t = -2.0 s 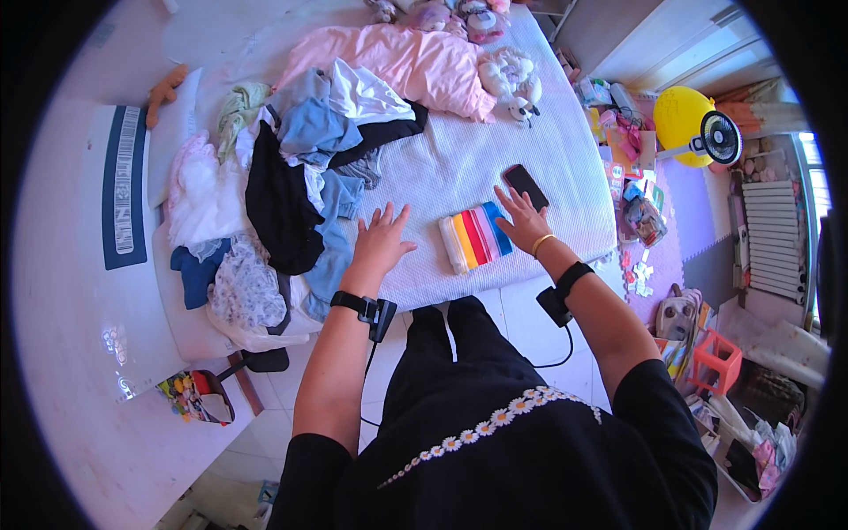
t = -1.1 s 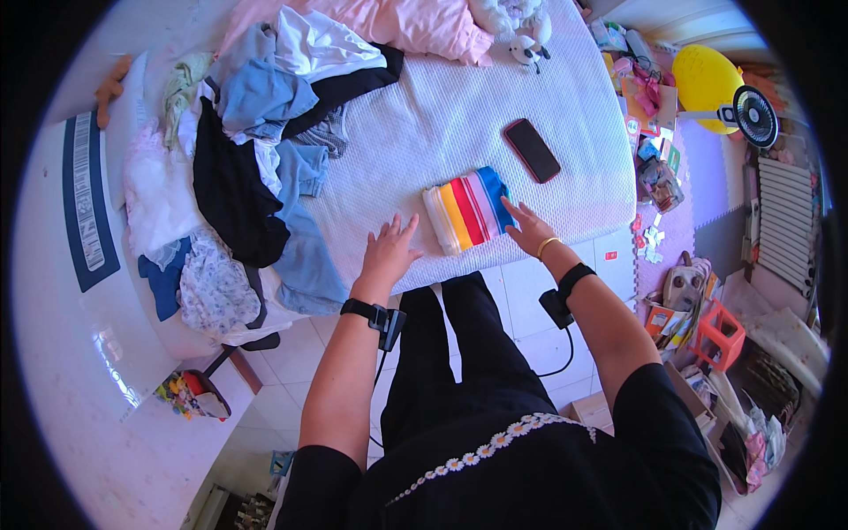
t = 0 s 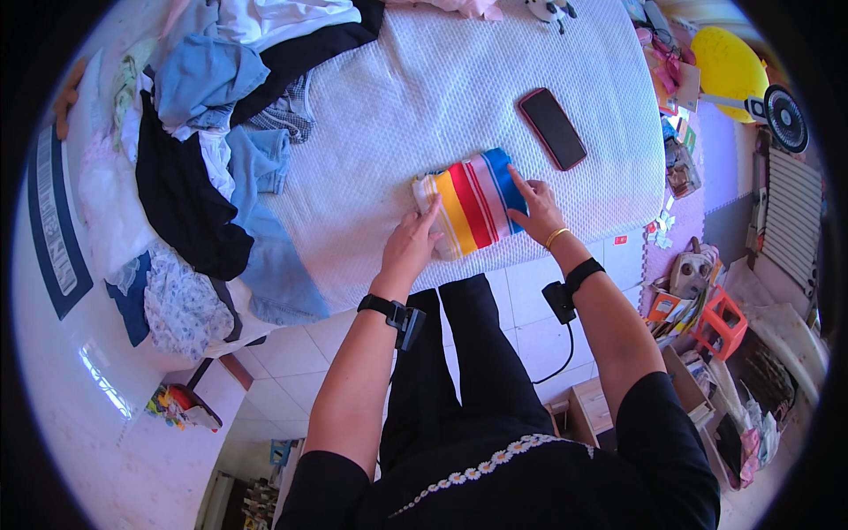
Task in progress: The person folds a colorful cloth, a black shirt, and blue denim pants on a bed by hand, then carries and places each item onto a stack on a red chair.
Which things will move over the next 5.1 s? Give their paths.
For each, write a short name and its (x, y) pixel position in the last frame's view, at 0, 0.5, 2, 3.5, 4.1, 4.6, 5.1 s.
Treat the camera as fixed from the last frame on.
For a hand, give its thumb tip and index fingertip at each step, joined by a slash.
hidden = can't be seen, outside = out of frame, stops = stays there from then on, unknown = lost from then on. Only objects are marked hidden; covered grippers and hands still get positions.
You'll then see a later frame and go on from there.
folded colorful striped cloth: (470, 203) (470, 201) (609, 397) (557, 508) (566, 497) (562, 485) (561, 480)
left hand: (433, 247)/(437, 205) (431, 232)/(431, 188) (566, 300)/(609, 297) (573, 478)/(573, 482) (581, 472)/(579, 476) (574, 457)/(572, 460) (570, 455)/(568, 457)
right hand: (506, 221)/(505, 175) (494, 227)/(485, 185) (566, 364)/(618, 349) (536, 490)/(545, 499) (547, 481)/(555, 488) (543, 468)/(550, 472) (538, 463)/(547, 468)

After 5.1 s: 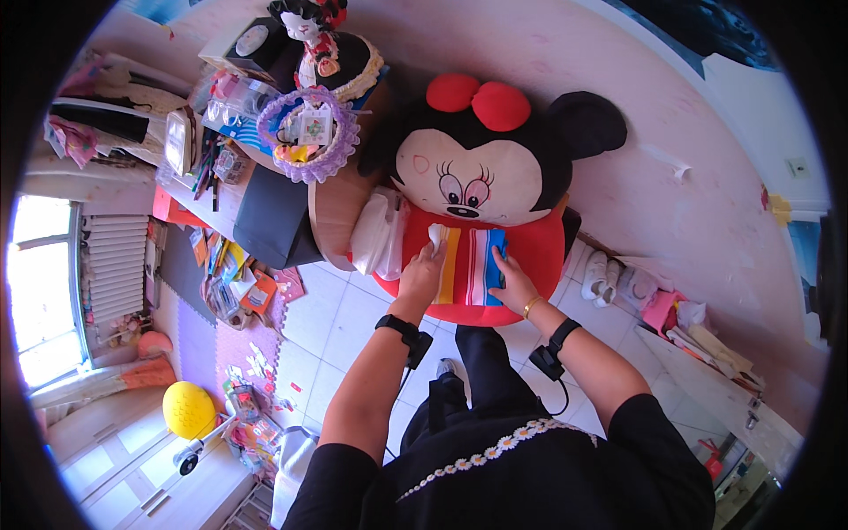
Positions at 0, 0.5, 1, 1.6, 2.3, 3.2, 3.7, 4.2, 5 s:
left hand: (429, 278)/(440, 254) (429, 299)/(449, 278) (423, 310)/(432, 278) (387, 383)/(365, 361) (403, 502)/(377, 503) outside outside outside outside
right hand: (486, 304)/(490, 254) (492, 306)/(486, 276) (475, 292)/(461, 268) (395, 349)/(362, 332) (386, 489)/(356, 497) unknown

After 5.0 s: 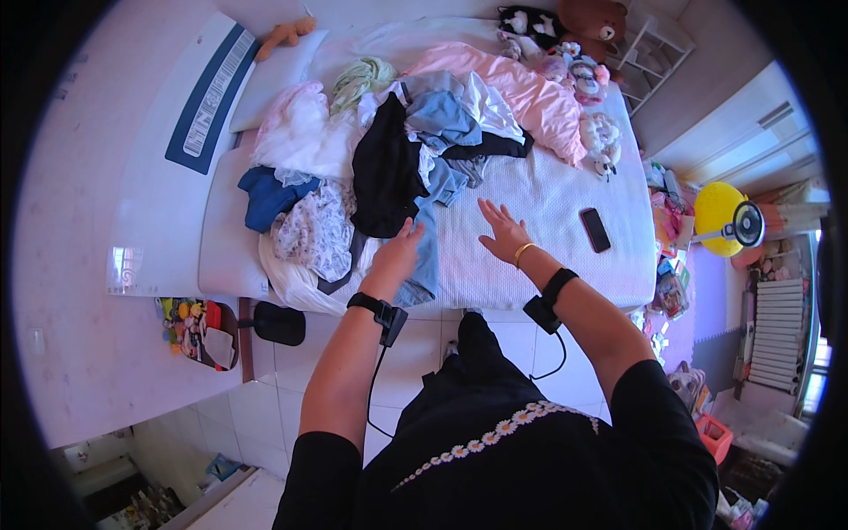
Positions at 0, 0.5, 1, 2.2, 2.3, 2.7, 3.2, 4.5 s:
black shirt: (386, 170) (386, 170) (386, 170) (376, 174) (377, 171) (412, 172) (461, 210) (440, 190)
left hand: (408, 268)/(416, 237) (404, 258)/(407, 229) (401, 268)/(402, 241) (402, 253)/(396, 231) (406, 248)/(403, 228) (451, 251)/(448, 242) (424, 237)/(431, 231) (380, 80)/(396, 66)

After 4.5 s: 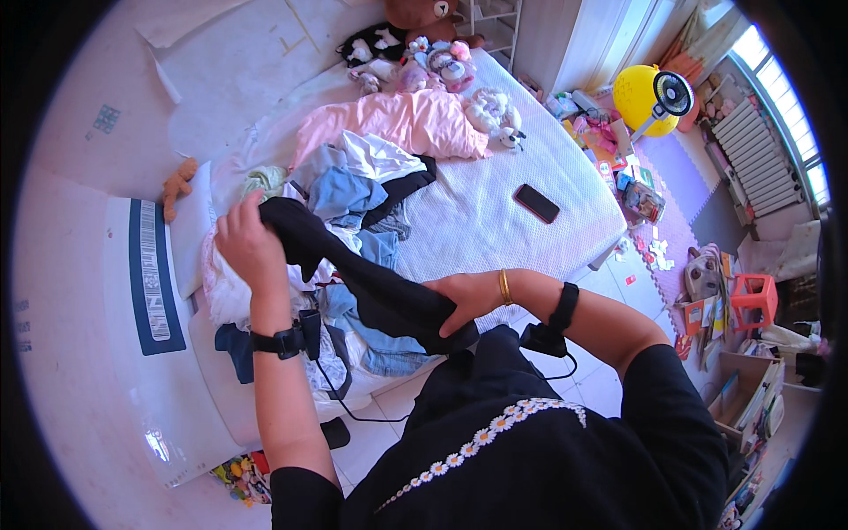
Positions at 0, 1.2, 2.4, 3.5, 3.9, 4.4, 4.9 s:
black shirt: (371, 285) (468, 227) (456, 256) (467, 252) (465, 256) stops
left hand: (258, 226)/(262, 205) (448, 237)/(447, 219) (435, 343)/(434, 339) (416, 335)/(413, 332) (415, 353)/(408, 343) stops
right hand: (440, 350)/(410, 314) (528, 270)/(527, 250) (548, 292)/(557, 288) (537, 253)/(536, 252) (550, 271)/(552, 261) (563, 272)/(565, 264) (549, 277)/(530, 262)

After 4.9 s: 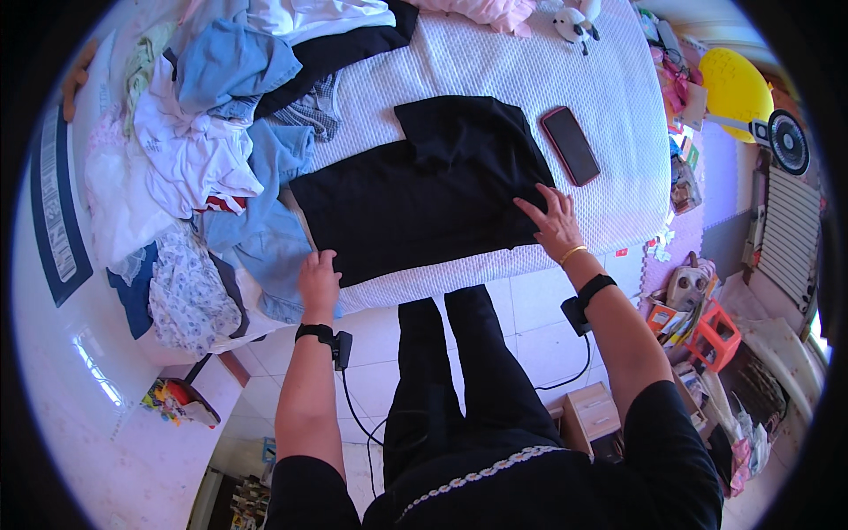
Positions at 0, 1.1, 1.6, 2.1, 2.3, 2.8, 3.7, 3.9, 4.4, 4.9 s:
black shirt: (427, 197) (422, 187) (427, 194) (433, 201) (431, 203) (435, 188) (418, 183) (420, 177) stops
left hand: (333, 282)/(329, 266) (348, 284)/(348, 279) (348, 280)/(350, 278) (346, 225)/(345, 209) (344, 224)/(344, 206) (308, 179)/(308, 175) (351, 263)/(348, 252) (370, 247)/(367, 237) (486, 222)/(479, 204) (468, 201)/(478, 193)
right hand: (538, 236)/(520, 207) (544, 228)/(553, 217) (550, 230)/(551, 219) (512, 145)/(507, 120) (509, 149)/(503, 124) (554, 130)/(550, 123) (520, 209)/(530, 193) (520, 208)/(529, 202) (502, 223)/(510, 223) (525, 239)/(519, 219)

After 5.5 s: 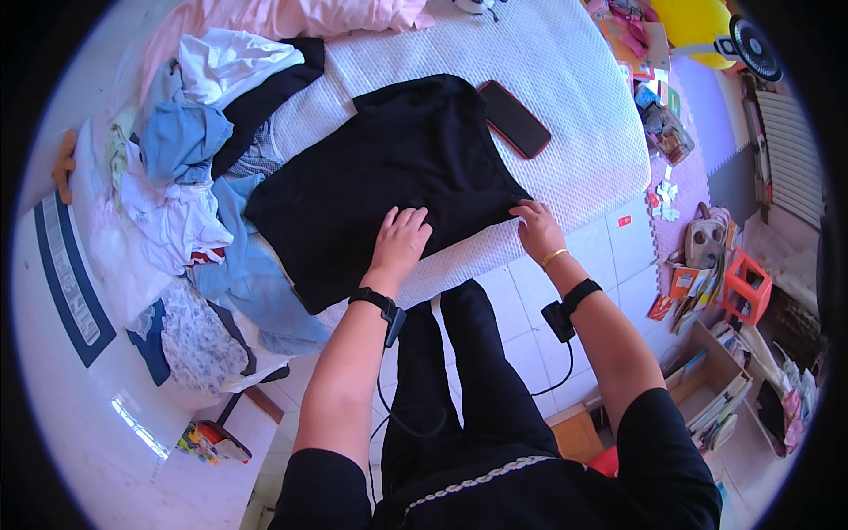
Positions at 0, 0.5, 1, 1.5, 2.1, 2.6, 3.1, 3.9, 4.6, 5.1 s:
black shirt: (384, 189) (382, 197) (388, 195) (388, 204) (397, 205) (392, 203) (397, 224) (399, 226) (399, 223) (394, 218)
left hand: (415, 243)/(419, 240) (394, 247)/(397, 239) (362, 295)/(363, 291) (333, 259)/(333, 259) (286, 211)/(285, 198) (279, 219)/(278, 214) (297, 255)/(298, 254) (295, 244)/(296, 234) (323, 253)/(313, 243) (371, 245)/(368, 232)
right hand: (518, 233)/(506, 220) (496, 229)/(479, 219) (502, 235)/(476, 225) (481, 177)/(460, 169) (441, 118)/(430, 103) (457, 102)/(464, 98) (496, 196)/(486, 193) (489, 145)/(472, 134) (470, 181)/(475, 153) (476, 212)/(472, 179)

